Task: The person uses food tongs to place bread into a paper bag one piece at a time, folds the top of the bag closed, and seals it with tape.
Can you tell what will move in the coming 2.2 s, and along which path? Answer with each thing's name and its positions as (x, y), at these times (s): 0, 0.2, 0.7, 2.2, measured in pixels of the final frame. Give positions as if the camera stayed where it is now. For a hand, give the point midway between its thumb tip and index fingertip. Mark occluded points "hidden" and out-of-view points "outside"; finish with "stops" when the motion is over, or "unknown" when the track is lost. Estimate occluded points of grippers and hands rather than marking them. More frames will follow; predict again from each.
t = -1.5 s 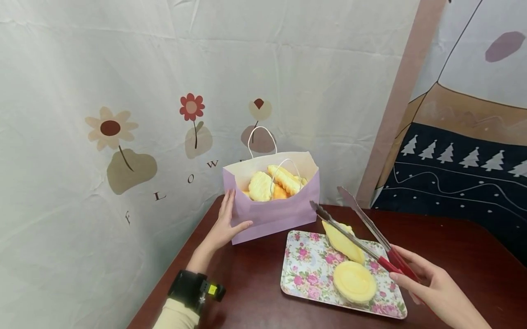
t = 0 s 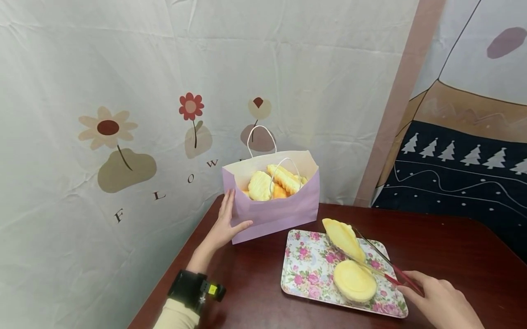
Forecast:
red-handled metal tongs: (379, 264) (380, 265) (391, 245) (330, 184)
croissant-shaped bread: (343, 239) (343, 239) (348, 209) (298, 161)
right hand: (401, 287) (402, 288) (414, 264) (346, 197)

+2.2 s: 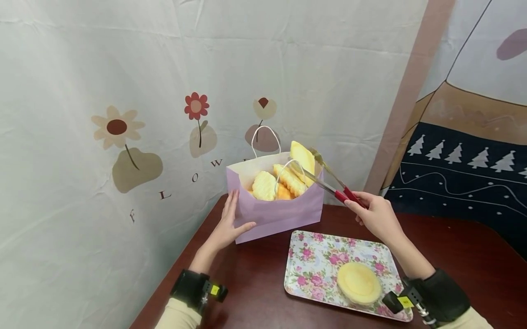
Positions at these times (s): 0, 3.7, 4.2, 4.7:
red-handled metal tongs: (334, 186) hidden hidden (429, 238)
round flat bread: (359, 283) hidden hidden (358, 210)

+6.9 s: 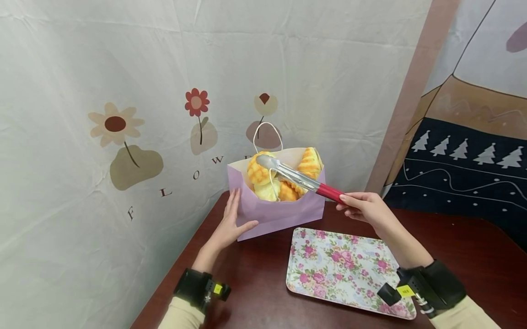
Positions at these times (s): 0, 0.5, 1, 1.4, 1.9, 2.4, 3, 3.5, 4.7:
red-handled metal tongs: (308, 183) (301, 180) (305, 182) (325, 170) (370, 177) (400, 207) (392, 252) (384, 268) (377, 280)
round flat bread: (263, 169) (258, 174) (244, 172) stops
right hand: (342, 199) (337, 196) (336, 193) (357, 188) (403, 200) (439, 235) (434, 276) (426, 294) (425, 313)

